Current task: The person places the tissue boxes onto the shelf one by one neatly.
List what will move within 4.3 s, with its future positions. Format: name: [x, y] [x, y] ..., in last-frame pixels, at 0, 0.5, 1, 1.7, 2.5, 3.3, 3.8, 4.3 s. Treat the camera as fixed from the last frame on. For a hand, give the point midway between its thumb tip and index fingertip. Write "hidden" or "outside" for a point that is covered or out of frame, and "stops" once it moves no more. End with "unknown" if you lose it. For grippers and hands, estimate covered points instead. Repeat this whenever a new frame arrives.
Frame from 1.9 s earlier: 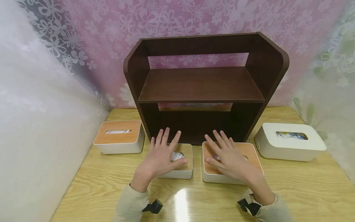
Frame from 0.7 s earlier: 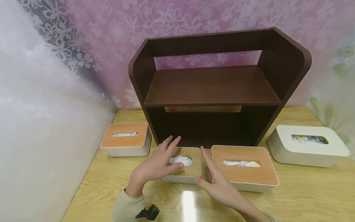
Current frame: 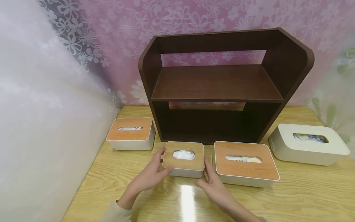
small tissue box with tan wooden lid: [184, 158] [183, 158] [183, 152] [182, 141] [183, 138] [183, 134] [184, 131] [185, 128]
left hand: [172, 156] [172, 157] [174, 153] [173, 143] [172, 140] [172, 140] [173, 138] [174, 136]
right hand: [204, 167] [202, 166] [201, 158] [200, 146] [201, 144] [201, 142] [202, 139] [202, 138]

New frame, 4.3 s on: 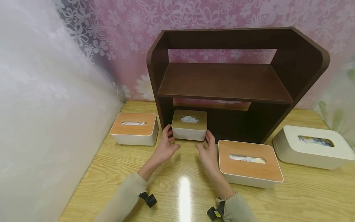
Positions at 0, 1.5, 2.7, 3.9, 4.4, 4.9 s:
left hand: [179, 134] [179, 129] [191, 136] [221, 155] [225, 159] [225, 161]
right hand: [207, 136] [204, 130] [214, 137] [290, 154] [285, 165] [281, 169]

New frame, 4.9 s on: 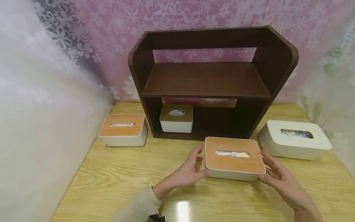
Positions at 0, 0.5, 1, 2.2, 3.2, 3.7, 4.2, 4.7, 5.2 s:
large tissue box with orange wooden lid: [233, 158] [234, 158] [233, 159] [233, 158] [227, 153] [223, 146] [223, 140] [221, 136] [222, 135]
left hand: [210, 157] [212, 158] [211, 157] [211, 159] [207, 157] [205, 149] [207, 142] [205, 135] [205, 133]
right hand: [263, 162] [263, 162] [263, 163] [264, 161] [257, 158] [252, 152] [250, 146] [246, 141] [246, 141]

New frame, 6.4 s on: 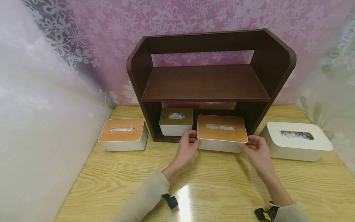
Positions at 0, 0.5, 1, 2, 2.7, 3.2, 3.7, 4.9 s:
large tissue box with orange wooden lid: [221, 133] [221, 131] [221, 128] [221, 123] stops
left hand: [203, 135] [202, 137] [203, 137] [206, 134] [206, 135] [202, 138] [184, 146] [105, 132]
right hand: [247, 140] [248, 140] [247, 137] [245, 133] [246, 137] [240, 146] [212, 161] [155, 150]

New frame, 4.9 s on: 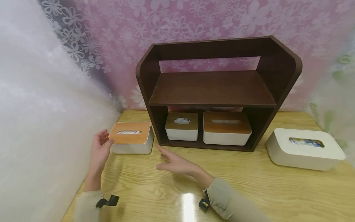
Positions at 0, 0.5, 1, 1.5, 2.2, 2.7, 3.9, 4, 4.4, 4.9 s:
white tissue box with orange wooden lid: [131, 138] [131, 138] [130, 137] [130, 140] [128, 139] [127, 140] [138, 132] [140, 131] [150, 126] [160, 118]
left hand: [114, 134] [113, 134] [118, 136] [118, 139] [116, 140] [114, 142] [121, 143] [123, 143] [131, 139] [140, 132]
right hand: [160, 153] [155, 147] [151, 146] [151, 149] [151, 150] [153, 153] [169, 148] [172, 146] [184, 138] [196, 133]

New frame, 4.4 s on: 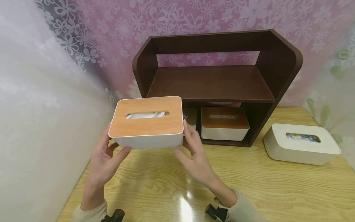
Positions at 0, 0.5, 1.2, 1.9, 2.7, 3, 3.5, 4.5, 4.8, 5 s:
white tissue box with orange wooden lid: [148, 122] [157, 114] [172, 104] [176, 97] [177, 92] [177, 90] [178, 88] [180, 82] stops
left hand: [129, 135] [138, 128] [150, 114] [153, 107] [153, 102] [153, 100] [152, 98] [155, 95] [156, 94] [157, 92]
right hand: [183, 134] [195, 129] [209, 121] [212, 113] [213, 105] [213, 102] [213, 101] [214, 94] [213, 92] [213, 91]

